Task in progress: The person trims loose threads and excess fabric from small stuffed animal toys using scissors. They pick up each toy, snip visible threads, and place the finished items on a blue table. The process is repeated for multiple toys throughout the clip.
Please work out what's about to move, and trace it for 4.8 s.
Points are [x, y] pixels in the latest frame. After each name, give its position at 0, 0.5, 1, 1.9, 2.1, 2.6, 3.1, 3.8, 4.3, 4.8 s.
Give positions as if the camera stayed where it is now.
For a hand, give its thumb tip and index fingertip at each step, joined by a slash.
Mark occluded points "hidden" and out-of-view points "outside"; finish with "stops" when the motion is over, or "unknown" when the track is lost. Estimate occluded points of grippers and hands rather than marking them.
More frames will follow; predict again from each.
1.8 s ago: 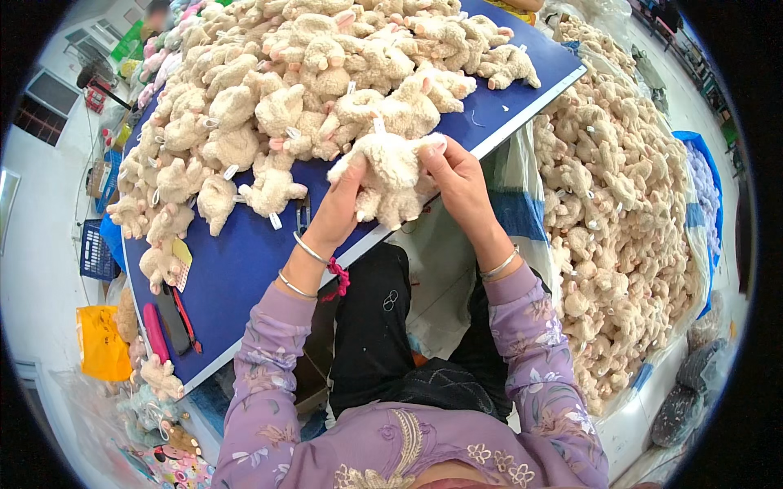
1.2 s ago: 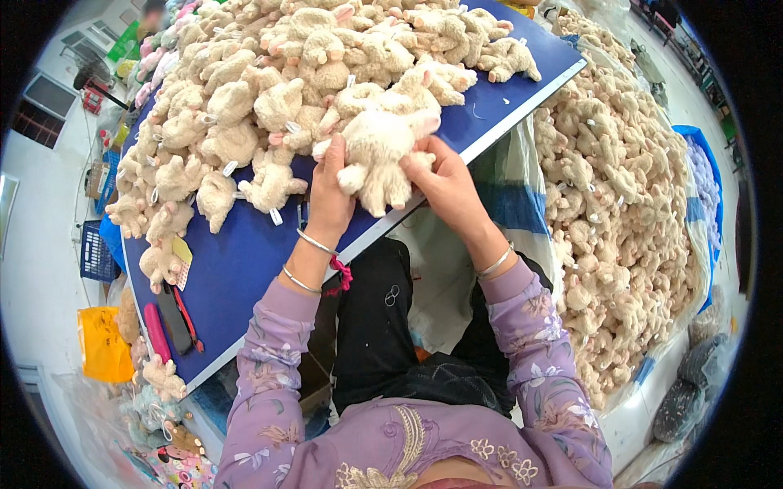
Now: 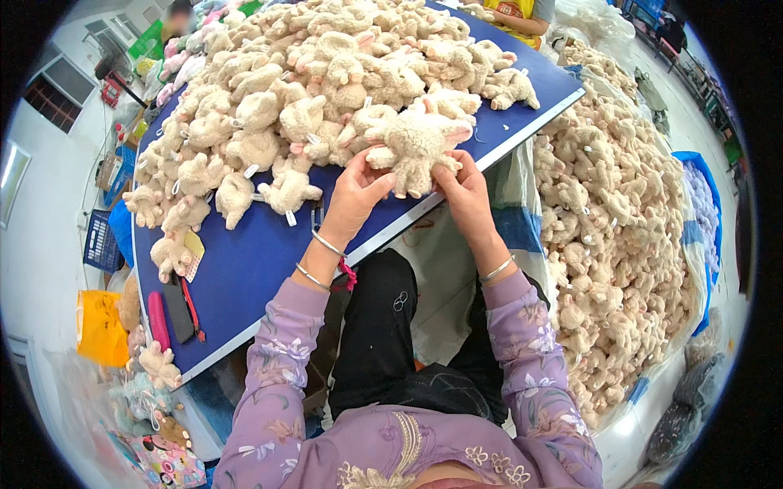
cream plush lamb: [416, 147] [408, 162] [169, 248] [148, 334] stops
cream plush lamb: [171, 256] [171, 256] [171, 256] [171, 256] [172, 251] [189, 241] [376, 141] [323, 162] [382, 157] [378, 171]
left hand: [394, 176]/[389, 152] [398, 179]/[388, 171] [171, 264]/[160, 252] [136, 311]/[126, 308] [168, 259]/[147, 245] [181, 215]/[174, 206] [354, 162]/[331, 149] [230, 147]/[283, 134] [281, 139]/[310, 117] [355, 145]/[364, 138]
right hand: [437, 166]/[437, 155] [420, 170]/[421, 166] [431, 153]/[435, 158] [434, 159]/[438, 164] [433, 161]/[436, 164] [423, 170]/[428, 174] [413, 162]/[411, 167] [404, 182]/[404, 180] [403, 182]/[396, 164] [381, 220]/[385, 230]

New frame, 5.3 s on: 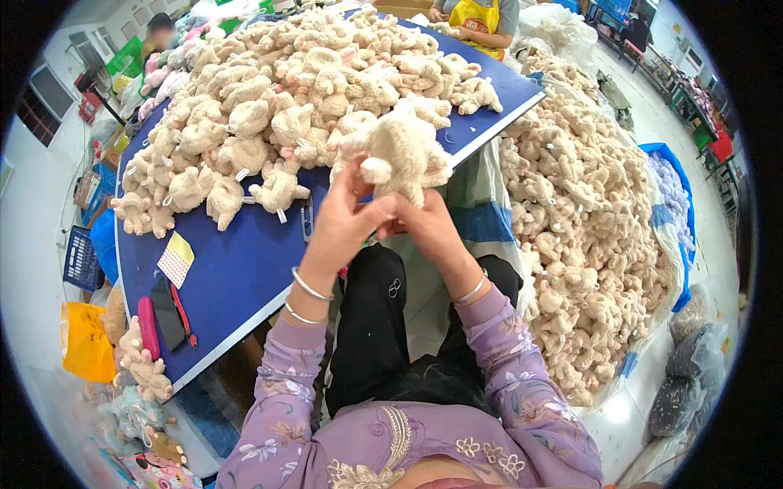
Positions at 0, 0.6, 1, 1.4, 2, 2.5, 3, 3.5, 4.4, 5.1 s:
cream plush lamb: [403, 154] [413, 223] [404, 219] [226, 259] [104, 289] [129, 296] stops
cream plush lamb: hidden hidden hidden hidden hidden hidden [158, 191] [211, 131] [398, 223] [457, 243]
cream plush lamb: hidden hidden hidden hidden hidden hidden [175, 212] [222, 172] [309, 222] [451, 368]
left hand: [389, 198]/[377, 162] [382, 221]/[394, 205] [391, 257]/[395, 236] [227, 301]/[223, 292] [109, 290]/[107, 290] [117, 256]/[106, 254] [169, 196]/[160, 192] [211, 154]/[191, 137] [342, 231]/[322, 207] [431, 321]/[433, 283]
right hand: [388, 196]/[379, 202] [437, 204]/[422, 193] [423, 208]/[413, 192] [428, 200]/[413, 196] [419, 240]/[414, 243] [424, 254]/[421, 258] [438, 263]/[438, 266] [421, 272]/[423, 273] [394, 257]/[385, 238] [465, 270]/[447, 273]

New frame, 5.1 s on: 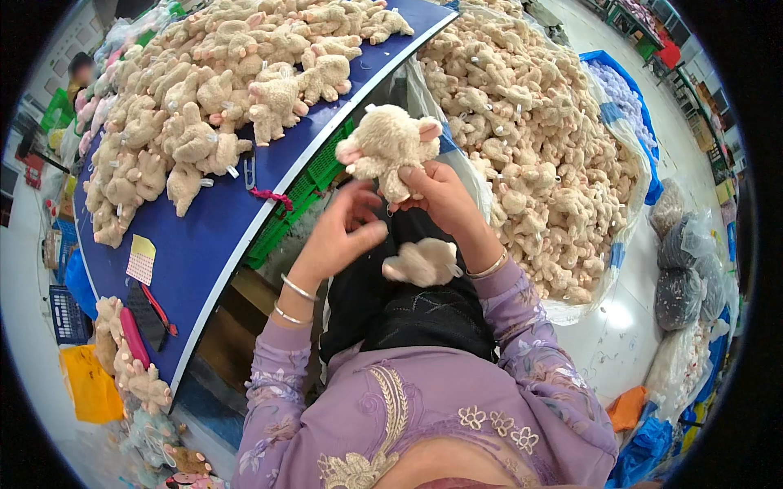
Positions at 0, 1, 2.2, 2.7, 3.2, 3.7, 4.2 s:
cream plush lamb: [390, 147] [385, 187] hidden hidden hidden hidden hidden
cream plush lamb: [422, 262] [422, 262] [389, 194] [373, 194] [378, 206] [385, 198] [393, 185]
left hand: [386, 228]/[379, 193] [378, 185]/[373, 162] [381, 203]/[390, 197] [370, 196]/[377, 182] [348, 199]/[364, 189] [349, 188]/[375, 180] [388, 213]/[394, 200]
right hand: [404, 169]/[389, 179] [396, 160]/[387, 167] [418, 211]/[404, 189] [391, 238]/[387, 218] [419, 154]/[416, 163] [392, 171]/[393, 175] [402, 143]/[399, 151]

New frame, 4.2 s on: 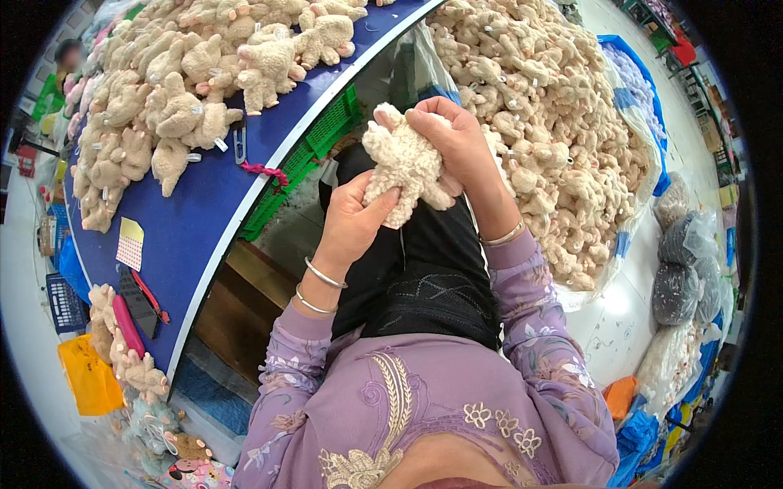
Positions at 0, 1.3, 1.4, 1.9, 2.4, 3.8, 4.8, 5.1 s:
cream plush lamb: [405, 164] [341, 113] [354, 122] [392, 134] [396, 146] [569, 23] hidden hidden
cream plush lamb: [325, 39] [325, 39] [325, 39] [325, 39] [325, 39] [325, 39] [397, 140] [398, 154]
left hand: [394, 190]/[401, 176] [341, 132]/[308, 98] [353, 144]/[314, 99] [393, 165]/[334, 95] [365, 140]/[366, 137] [373, 132]/[366, 120] [399, 153]/[383, 132] [372, 144]/[382, 138]
right hand: [413, 113]/[409, 121] [418, 122]/[410, 132] [439, 105]/[427, 114] [431, 105]/[422, 98] [422, 102]/[411, 97] [573, 87]/[549, 75] [401, 114]/[400, 110] [407, 106]/[405, 101]

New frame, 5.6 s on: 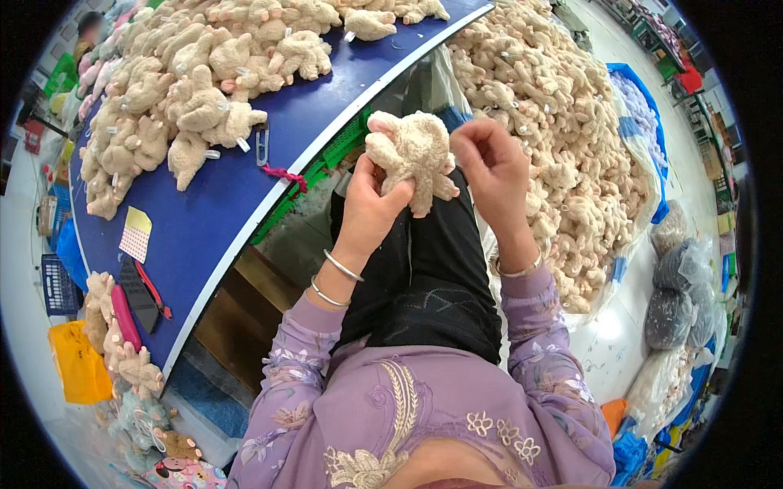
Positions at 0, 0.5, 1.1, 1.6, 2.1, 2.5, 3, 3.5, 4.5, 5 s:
cream plush lamb: [414, 156] [396, 156] [328, 167] [311, 221] [281, 201] [306, 189] [335, 186] [349, 188] [344, 183] [355, 184]
thread snips with pink cord: [262, 145] [262, 145] [262, 145] [264, 143] [327, 109] [347, 190] [372, 189] [382, 183] [486, 113] [425, 146]
left hand: [410, 180]/[398, 152] [402, 182]/[391, 157] [361, 182]/[353, 159] [340, 230]/[339, 207] [304, 205]/[308, 192] [323, 190]/[325, 181] [344, 189]/[343, 176] [344, 185]/[352, 182] [337, 191]/[343, 175] [337, 195]/[347, 172]
right hand: [450, 147]/[456, 136] [422, 165]/[423, 162] [376, 156]/[378, 166] [264, 146]/[281, 126] [343, 120]/[354, 122] [364, 201]/[375, 188] [377, 200]/[395, 194] [387, 196]/[406, 193] [438, 128]/[439, 132] [405, 151]/[400, 140]

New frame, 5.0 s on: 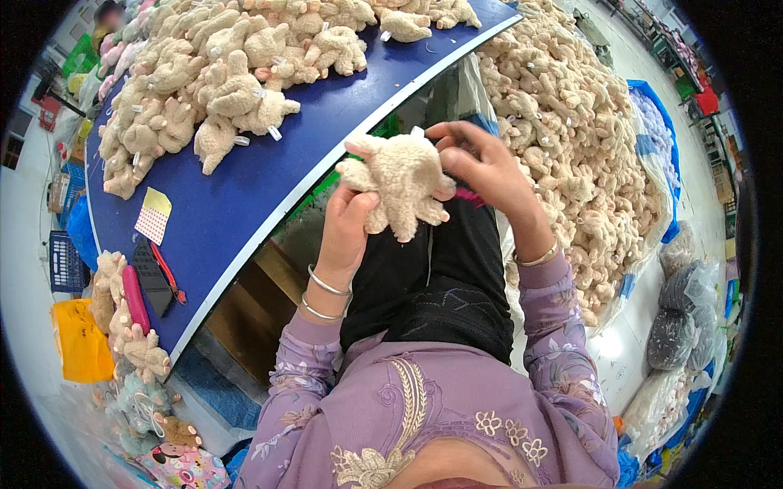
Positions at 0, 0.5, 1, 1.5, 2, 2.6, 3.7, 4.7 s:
cream plush lamb: [398, 180] [538, 84] hidden hidden hidden hidden hidden hidden
cream plush lamb: [232, 88] [232, 88] [238, 91] [313, 109] [404, 152] [421, 176] [390, 261] [417, 167]
thread snips with pink cord: [462, 149] [559, 143] [495, 146] [470, 154] [467, 168] [497, 141] [476, 144] [468, 187]
left hand: [371, 190]/[381, 169] [296, 116]/[294, 109] [236, 105]/[222, 87] [315, 127]/[292, 93] [418, 185]/[395, 152] [422, 183]/[423, 141] [392, 161]/[425, 172] [372, 193]/[390, 174]
right hand: [442, 153]/[435, 142] [546, 121]/[534, 110] [476, 151]/[467, 154] [445, 158]/[440, 158] [429, 176]/[437, 162] [466, 150]/[460, 156] [453, 148]/[455, 153] [437, 192]/[442, 213]

